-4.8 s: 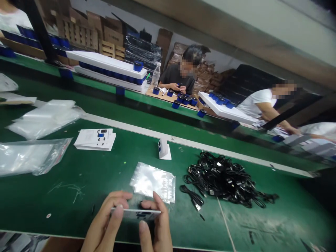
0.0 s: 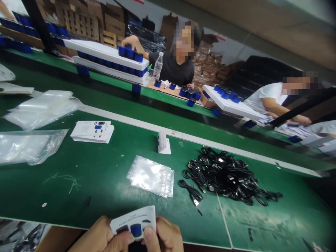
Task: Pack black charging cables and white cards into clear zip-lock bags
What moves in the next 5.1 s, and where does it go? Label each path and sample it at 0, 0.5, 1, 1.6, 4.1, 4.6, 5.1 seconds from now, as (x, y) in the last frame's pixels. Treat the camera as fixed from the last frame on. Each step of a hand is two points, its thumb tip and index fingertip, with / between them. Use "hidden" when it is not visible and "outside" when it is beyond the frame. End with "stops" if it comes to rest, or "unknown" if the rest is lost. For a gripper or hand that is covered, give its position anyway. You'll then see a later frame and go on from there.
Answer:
bunch of white printed cards: hidden (138, 206) (174, 168) (165, 145) (164, 149) stops
clear zip-lock bag: hidden hidden hidden hidden (133, 202) (118, 199) (134, 194)

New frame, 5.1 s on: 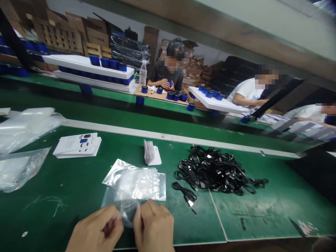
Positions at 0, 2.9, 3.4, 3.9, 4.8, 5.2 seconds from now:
clear zip-lock bag: (125, 204) hidden (120, 213) (118, 207) (131, 215) (124, 231)
folded white card: hidden hidden (116, 209) (114, 203) (127, 212) (120, 234)
coiled black charging cable: (185, 193) (185, 189) (158, 238) (139, 222) (134, 223) (123, 232)
right hand: (142, 208)/(136, 220) (174, 201)/(174, 185) (159, 229)/(154, 226) (140, 218)/(136, 222) (136, 222)/(144, 217) (138, 229)/(139, 218)

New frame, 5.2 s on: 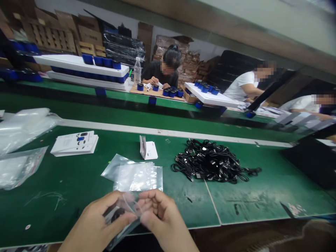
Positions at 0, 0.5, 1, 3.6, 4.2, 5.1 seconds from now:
clear zip-lock bag: (122, 218) (129, 213) (130, 217) hidden hidden hidden
folded white card: (119, 221) (128, 220) (130, 221) hidden hidden hidden
coiled black charging cable: (120, 218) (129, 218) (132, 220) hidden hidden hidden
clear zip-lock bag: hidden hidden hidden (134, 233) (125, 231) (138, 180)
left hand: (133, 211)/(133, 203) (126, 195)/(125, 201) (130, 194)/(132, 198) outside/(98, 236) (122, 224)/(136, 217) unknown
right hand: (135, 216)/(136, 207) (147, 201)/(147, 214) (143, 198)/(140, 205) (157, 221)/(139, 202) (157, 214)/(150, 201) (138, 191)/(139, 195)

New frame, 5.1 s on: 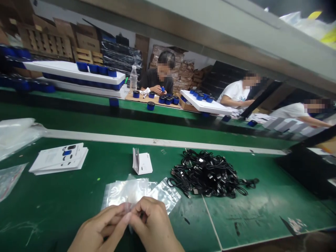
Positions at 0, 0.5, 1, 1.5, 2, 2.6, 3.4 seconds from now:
clear zip-lock bag: (130, 201) (127, 203) (123, 220) (126, 218) (126, 212) (110, 210) (104, 201)
right hand: (130, 215)/(130, 221) (126, 218)/(124, 226) (124, 225)/(121, 236) (121, 231)/(127, 226) (131, 217)/(132, 219) (126, 221)/(124, 235) (137, 161)/(141, 160)

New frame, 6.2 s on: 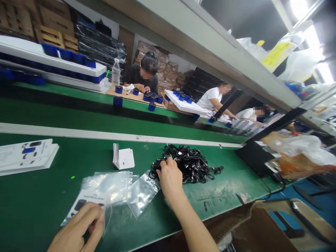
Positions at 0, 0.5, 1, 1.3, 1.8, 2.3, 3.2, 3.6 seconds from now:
clear zip-lock bag: hidden (84, 210) (85, 206) (91, 206) (92, 212) (97, 210) (95, 236) (99, 232)
folded white card: hidden (82, 207) (81, 206) (87, 204) (88, 213) (94, 212) (91, 243) (97, 237)
coiled black charging cable: (160, 170) (119, 210) (107, 214) (105, 218) (104, 221) (98, 213) (91, 243) (97, 239)
right hand: (163, 168)/(160, 167) (121, 208)/(124, 205) (108, 218)/(107, 223) (109, 234)/(99, 225) (113, 231)/(104, 220) (109, 218)/(106, 224) (112, 217)/(114, 208) (121, 213)/(121, 223)

